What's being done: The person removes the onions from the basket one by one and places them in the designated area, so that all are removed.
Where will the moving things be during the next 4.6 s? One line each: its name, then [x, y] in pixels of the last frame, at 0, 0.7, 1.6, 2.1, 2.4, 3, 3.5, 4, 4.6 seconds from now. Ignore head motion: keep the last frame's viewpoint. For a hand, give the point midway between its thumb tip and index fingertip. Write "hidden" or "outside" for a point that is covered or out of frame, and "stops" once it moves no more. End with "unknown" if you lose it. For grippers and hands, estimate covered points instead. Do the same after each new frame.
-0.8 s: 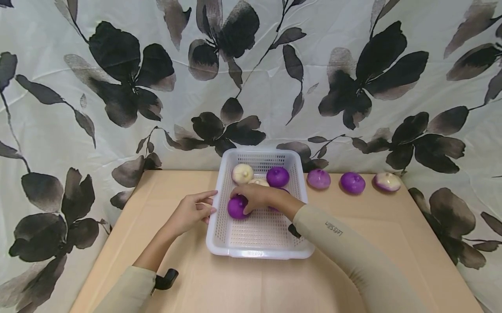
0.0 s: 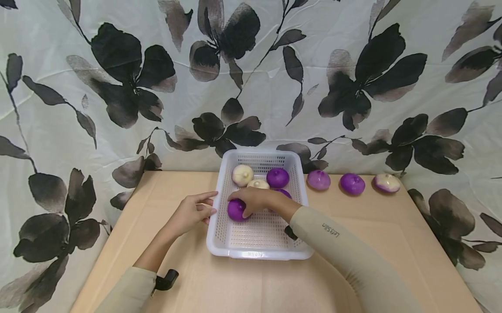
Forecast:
purple onion: [238, 210] [238, 209] [276, 176] [313, 172] [326, 185] [324, 202] stops
right hand: [234, 210] [232, 211] [270, 175] [310, 170] [323, 183] [322, 199] stops

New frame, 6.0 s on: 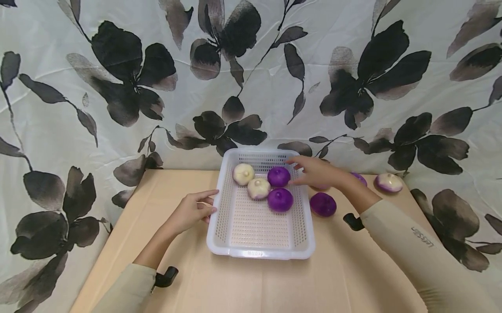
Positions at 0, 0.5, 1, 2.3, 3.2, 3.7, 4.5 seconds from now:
white and purple onion: [259, 189] [259, 189] [257, 189] [251, 197] [249, 199] [262, 182] [322, 175]
right hand: [286, 172] [257, 172] [250, 182] [247, 196] [241, 199] [256, 181] [318, 173]

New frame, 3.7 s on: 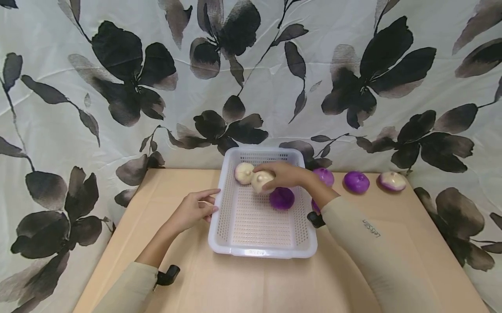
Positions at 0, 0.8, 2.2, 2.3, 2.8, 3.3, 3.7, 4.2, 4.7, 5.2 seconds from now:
white and purple onion: [263, 182] [324, 175] [366, 205] stops
right hand: [257, 181] [319, 172] [363, 199] [365, 199] [366, 198] [366, 198] [372, 194] [365, 178] [331, 171] [297, 172]

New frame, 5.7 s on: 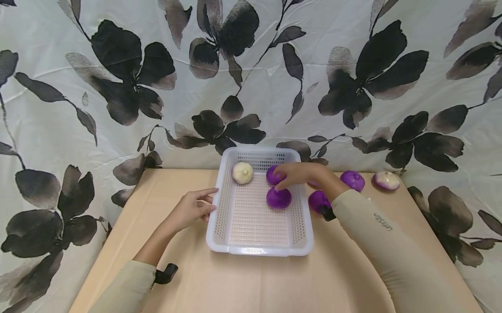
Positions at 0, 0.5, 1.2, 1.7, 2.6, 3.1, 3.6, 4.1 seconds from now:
purple onion: [278, 197] [278, 198] [272, 204] [264, 205] [263, 190] [282, 178] [333, 177] [381, 177]
right hand: [274, 184] [273, 193] [267, 201] [254, 206] [254, 192] [274, 178] [327, 173] [378, 171]

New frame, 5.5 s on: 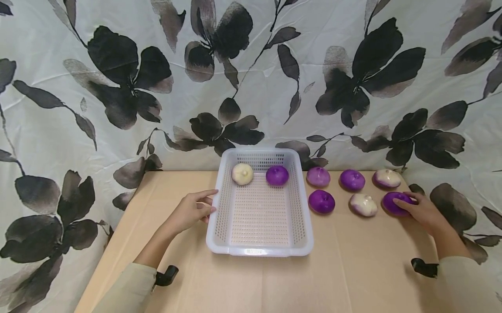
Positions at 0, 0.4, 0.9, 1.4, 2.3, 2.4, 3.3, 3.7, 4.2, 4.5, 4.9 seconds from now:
right hand: [404, 196] [405, 196] [406, 195] [408, 197] [414, 185] [408, 181] [317, 155] [287, 150] [272, 152] [270, 155] [270, 163]

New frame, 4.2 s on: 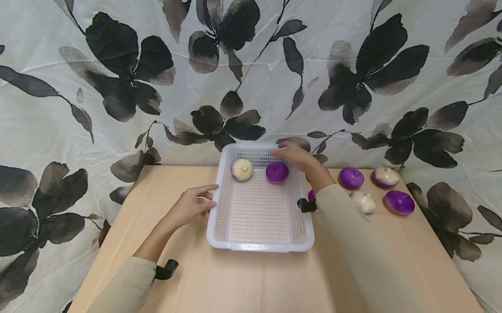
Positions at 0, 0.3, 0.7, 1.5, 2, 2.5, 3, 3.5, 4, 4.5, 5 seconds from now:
purple onion: [277, 172] [277, 172] [275, 174] [271, 176] [270, 175] [270, 165] [282, 160] [308, 171] [331, 198] [331, 222] [330, 234]
right hand: [274, 148] [271, 151] [270, 159] [265, 172] [264, 171] [263, 161] [275, 155] [302, 167] [325, 194] [323, 222] [323, 236]

